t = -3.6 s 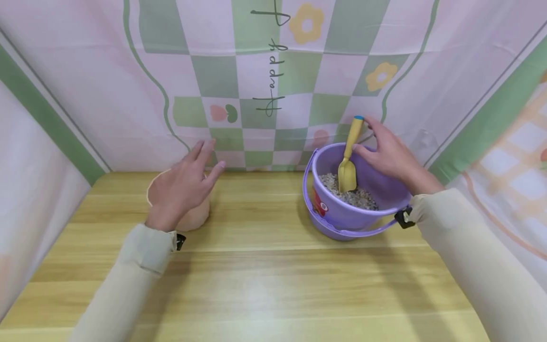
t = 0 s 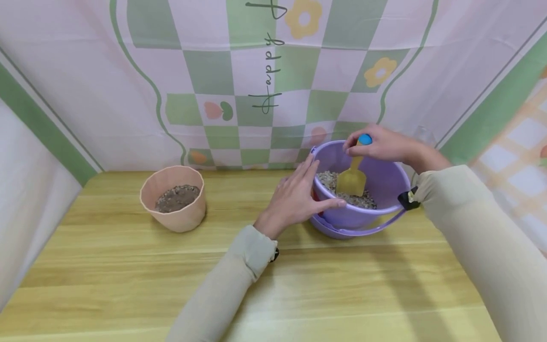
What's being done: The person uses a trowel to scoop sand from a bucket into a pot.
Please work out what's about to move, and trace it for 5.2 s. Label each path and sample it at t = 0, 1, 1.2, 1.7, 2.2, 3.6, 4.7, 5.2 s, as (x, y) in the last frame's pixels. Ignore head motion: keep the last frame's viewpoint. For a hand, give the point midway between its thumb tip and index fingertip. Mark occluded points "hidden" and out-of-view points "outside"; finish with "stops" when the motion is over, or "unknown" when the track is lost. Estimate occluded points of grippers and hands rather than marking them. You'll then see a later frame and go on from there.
yellow trowel with blue tip: (356, 166) (363, 170) (365, 171) (377, 160) (381, 162) (371, 170) (368, 172) (367, 171)
right hand: (357, 153) (369, 159) (371, 159) (387, 146) (393, 148) (387, 156) (384, 158) (381, 157)

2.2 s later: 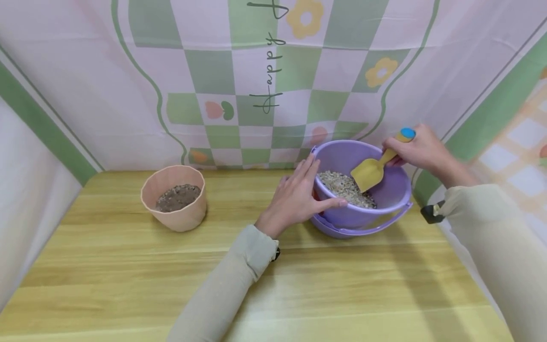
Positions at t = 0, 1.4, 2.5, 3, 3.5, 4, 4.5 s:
yellow trowel with blue tip: (381, 161) (371, 170) (368, 172) (367, 171) stops
right hand: (393, 148) (387, 156) (385, 158) (382, 156) stops

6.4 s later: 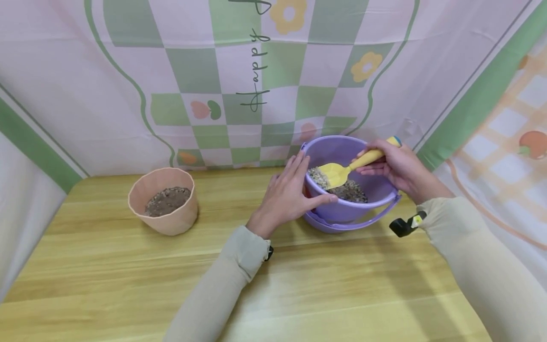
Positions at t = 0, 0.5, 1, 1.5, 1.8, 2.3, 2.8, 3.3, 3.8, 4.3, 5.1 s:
yellow trowel with blue tip: (353, 165) (357, 164) (361, 163) (367, 159) (369, 160) stops
left hand: (332, 174) (333, 174) (332, 174) (331, 173) (329, 173) (309, 174) (281, 169) (250, 171) (211, 176) (188, 184) (172, 191)
right hand: (372, 148) (377, 146) (386, 145) (396, 143) (397, 143) (399, 144) (399, 145) (400, 146) (401, 145) stops

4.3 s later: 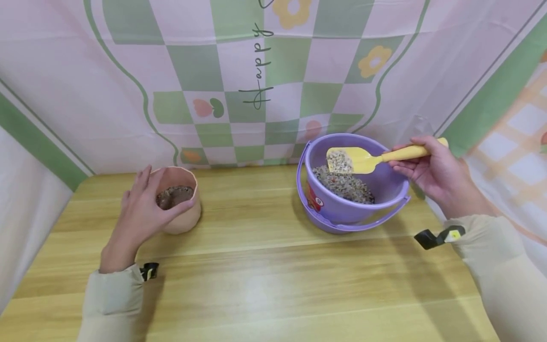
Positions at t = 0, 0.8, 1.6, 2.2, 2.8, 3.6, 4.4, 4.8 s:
yellow trowel with blue tip: (384, 158) (382, 157) (378, 157) (378, 157) (372, 157) (364, 159) (351, 160) (339, 160)
peach plastic flower pot: (169, 199) (170, 200) (179, 199) (194, 199) (210, 200) (228, 202) (240, 203) (240, 203)
left hand: (191, 184) (175, 191) (182, 191) (200, 191) (217, 193) (234, 195) (244, 196) (244, 196)
right hand: (414, 142) (414, 141) (411, 142) (410, 142) (403, 141) (395, 143) (383, 144) (369, 143)

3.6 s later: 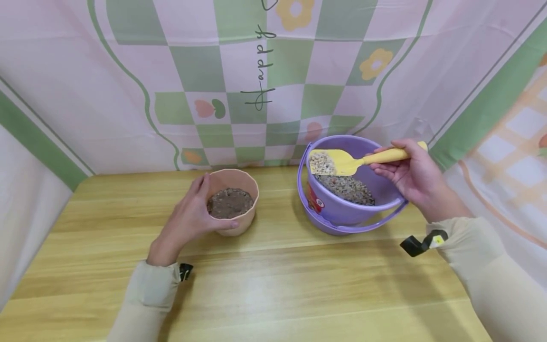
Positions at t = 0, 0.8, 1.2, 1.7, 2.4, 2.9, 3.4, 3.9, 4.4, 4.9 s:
yellow trowel with blue tip: (365, 161) (352, 161) (340, 161) (313, 168) (289, 170) (281, 173) (277, 175) (277, 176) (283, 170) (315, 145)
peach plastic flower pot: (230, 202) (241, 203) stops
right hand: (396, 145) (384, 145) (371, 145) (342, 150) (314, 152) (302, 155) (294, 161) (293, 167) (301, 158) (341, 129)

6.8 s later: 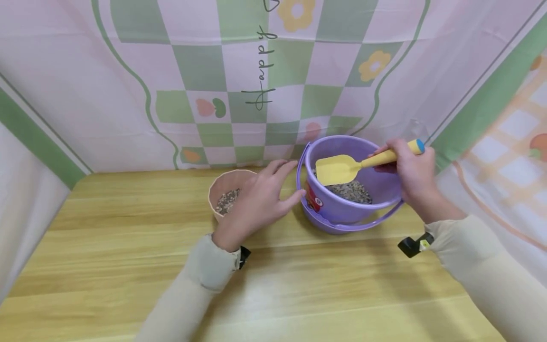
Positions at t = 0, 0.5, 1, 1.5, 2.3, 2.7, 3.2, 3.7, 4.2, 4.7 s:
yellow trowel with blue tip: (366, 163) (363, 167) (367, 166) (376, 165) (372, 172) (372, 172) (372, 173) (369, 173) stops
left hand: (313, 176) (334, 176) (338, 176) stops
right hand: (394, 141) (386, 146) (386, 147) (391, 146) (387, 160) (388, 160) (387, 159) (384, 160) (378, 160) (378, 160)

